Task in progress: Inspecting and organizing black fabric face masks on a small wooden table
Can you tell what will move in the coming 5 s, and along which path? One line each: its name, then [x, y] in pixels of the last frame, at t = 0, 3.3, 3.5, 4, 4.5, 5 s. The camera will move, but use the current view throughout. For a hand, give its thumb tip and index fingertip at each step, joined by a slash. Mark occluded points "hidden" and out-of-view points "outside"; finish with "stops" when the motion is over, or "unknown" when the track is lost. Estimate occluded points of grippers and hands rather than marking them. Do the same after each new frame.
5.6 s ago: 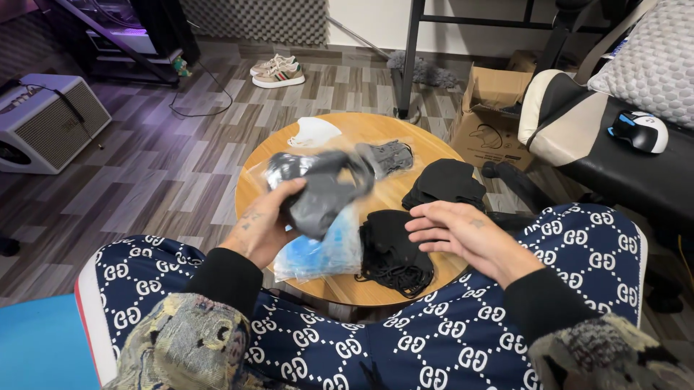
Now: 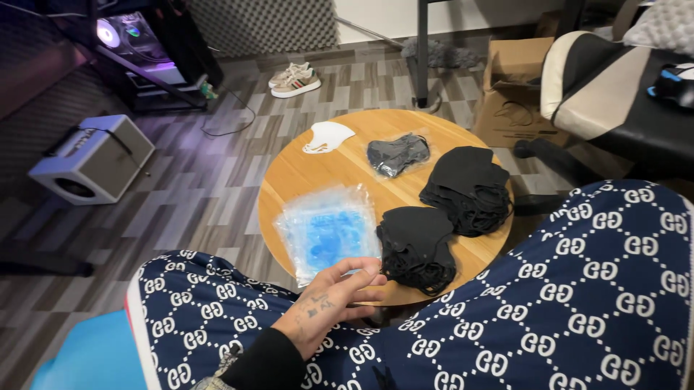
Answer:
thick stack of black masks: hidden hidden outside [406, 181] [373, 205] [394, 227]
left hand: [376, 264]/[383, 267] [363, 248]/[380, 248] [360, 224]/[381, 224] [276, 157]/[346, 173] [286, 162]/[341, 181] [311, 186]/[304, 190]

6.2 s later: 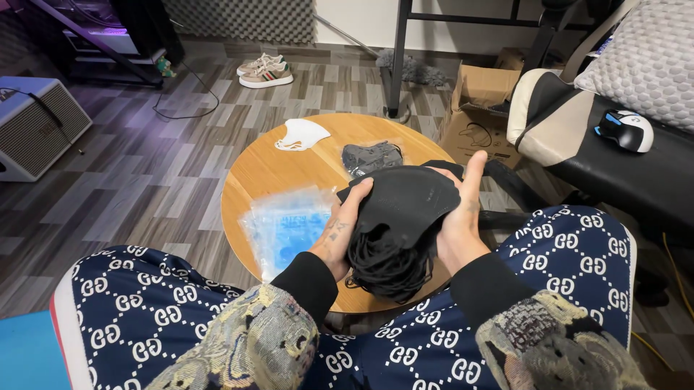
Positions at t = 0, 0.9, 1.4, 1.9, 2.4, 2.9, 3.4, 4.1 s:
thick stack of black masks: [396, 227] [402, 221] [399, 237] [400, 244] [400, 249] [384, 258] stops
black fabric mask: hidden hidden hidden hidden hidden hidden [396, 223] [416, 215]
left hand: [386, 169]/[353, 193] [390, 176]/[364, 185] [388, 206]/[345, 201] [387, 207]/[350, 204] [389, 223]/[356, 196] [343, 215]/[325, 205] [326, 240]/[319, 234] [330, 225]/[335, 230]
right hand: [481, 153]/[421, 174] [463, 161]/[431, 193] [409, 204]/[432, 204] [407, 203]/[431, 207] [414, 206]/[436, 214] [418, 221]/[441, 199] [423, 215]/[437, 205] [446, 194]/[447, 192]

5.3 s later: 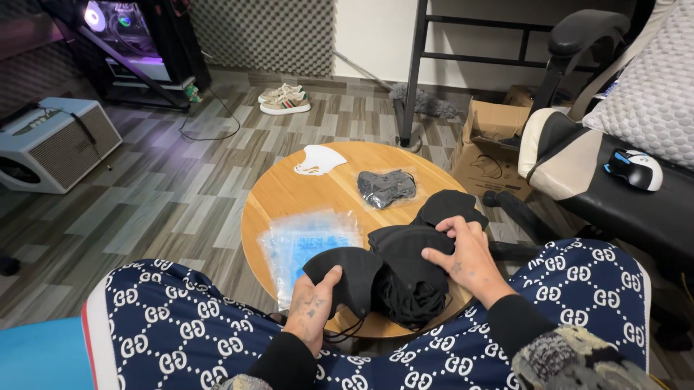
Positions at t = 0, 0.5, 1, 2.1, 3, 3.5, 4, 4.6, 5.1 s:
black fabric mask: [412, 247] [416, 250] [425, 244] [368, 262] [356, 261] [344, 265] stops
left hand: [337, 266]/[343, 262] [336, 263]/[342, 258] [332, 257]/[344, 256] [322, 234]/[337, 221] [346, 251]/[351, 256] [332, 256]/[337, 262] stops
right hand: [425, 253]/[438, 231] [436, 238]/[444, 232] [450, 226]/[446, 223] [381, 233]/[377, 248] [394, 230]/[390, 234] [427, 257]/[437, 229] [435, 246]/[444, 229] [450, 228]/[448, 222] [425, 227]/[410, 223]

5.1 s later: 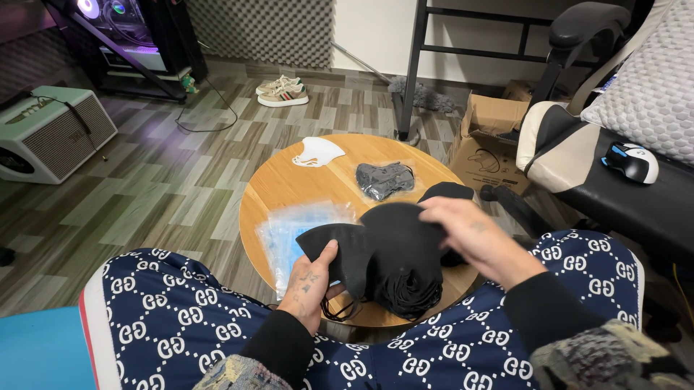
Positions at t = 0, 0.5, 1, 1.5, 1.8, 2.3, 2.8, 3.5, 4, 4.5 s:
black fabric mask: [401, 233] [352, 251] [358, 254] [360, 251] [364, 248] [330, 249] [335, 254] [340, 252] hidden hidden
black fabric mask: hidden hidden hidden hidden hidden [409, 241] [409, 241] [432, 229] [359, 251] [367, 251]
left hand: [333, 241]/[336, 249] [350, 250]/[360, 244] [334, 229]/[360, 244] [320, 224]/[332, 217] [334, 218]/[353, 226] [326, 245]/[323, 257] [327, 251]/[327, 258] [332, 247]/[339, 251] [354, 242]/[370, 247] [342, 228]/[367, 239]
right hand: [422, 216]/[408, 212] [372, 232]/[382, 231] [371, 221]/[369, 231] [380, 226]/[369, 238] [380, 222]/[371, 231] [423, 221]/[422, 214] [428, 246]/[439, 222] [456, 210]/[446, 212] [384, 229]/[393, 235] [382, 219]/[380, 229]

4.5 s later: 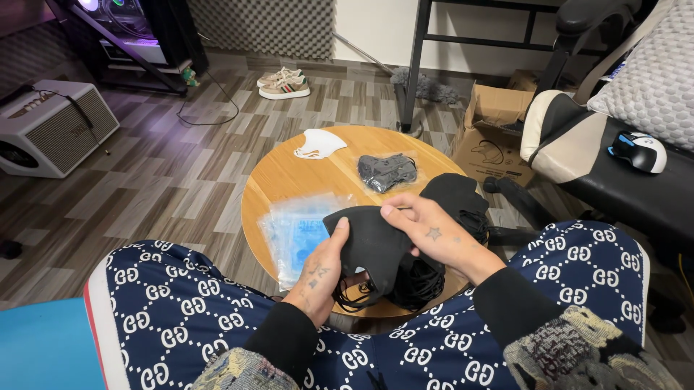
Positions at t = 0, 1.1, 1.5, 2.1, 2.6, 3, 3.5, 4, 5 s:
black fabric mask: [369, 241] [367, 249] [344, 248] [346, 250] [345, 245] hidden hidden hidden hidden
black fabric mask: hidden hidden [414, 232] [414, 232] [434, 221] [364, 245] [370, 248] stops
left hand: [343, 217]/[369, 228] [362, 230]/[363, 246] [330, 235]/[334, 249] [335, 236]/[334, 250] [336, 231]/[334, 245] [348, 229]/[356, 239] [322, 209]/[374, 224] [349, 225]/[370, 238] [362, 225]/[373, 237]
right hand: [384, 208]/[382, 219] [379, 218]/[371, 228] [434, 224]/[438, 211] [434, 234]/[449, 213] [463, 205]/[461, 198] [390, 225]/[398, 228] [390, 226]/[397, 225] [383, 225]/[379, 236] [387, 222]/[379, 232]

